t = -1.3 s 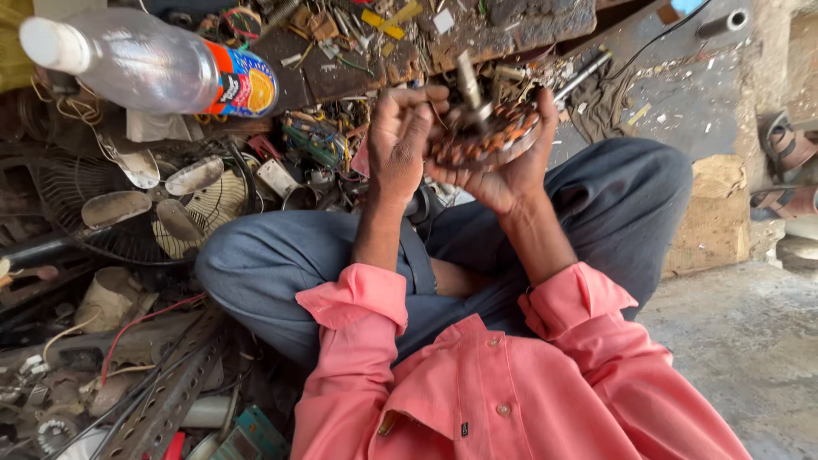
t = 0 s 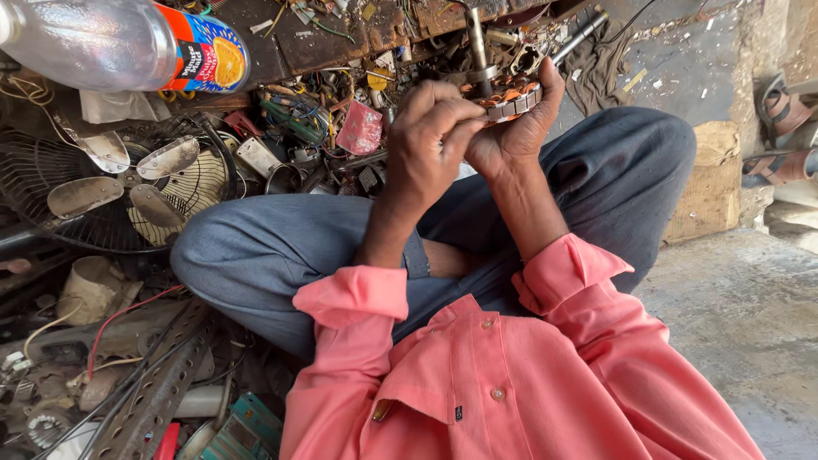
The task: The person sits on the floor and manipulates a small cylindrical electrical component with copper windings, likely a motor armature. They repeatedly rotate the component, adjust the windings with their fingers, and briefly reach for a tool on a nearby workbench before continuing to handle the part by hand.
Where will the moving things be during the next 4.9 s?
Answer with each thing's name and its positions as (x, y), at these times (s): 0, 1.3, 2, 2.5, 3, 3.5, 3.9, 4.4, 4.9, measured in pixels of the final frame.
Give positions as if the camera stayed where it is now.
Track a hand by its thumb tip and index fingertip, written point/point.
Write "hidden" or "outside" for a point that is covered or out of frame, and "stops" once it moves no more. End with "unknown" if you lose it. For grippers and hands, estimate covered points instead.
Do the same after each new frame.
copper-wound motor armature with metal shaft: (498, 97) (528, 95) (519, 130) (524, 127) (548, 102) (547, 99) (545, 101) (529, 106) (524, 109)
left hand: (479, 113)/(473, 102) (467, 79)/(460, 71) (452, 87)/(448, 85) (377, 186)/(358, 177) (300, 272)/(241, 274) (314, 272)/(259, 278) (333, 281)/(265, 287) stops
right hand: (551, 61)/(492, 48) (547, 48)/(492, 52) (606, 89)/(524, 84) (590, 104)/(522, 92) (583, 58)/(531, 61) (570, 61)/(527, 66) (561, 64)/(526, 71) (536, 68)/(511, 75) (529, 64)/(502, 72)

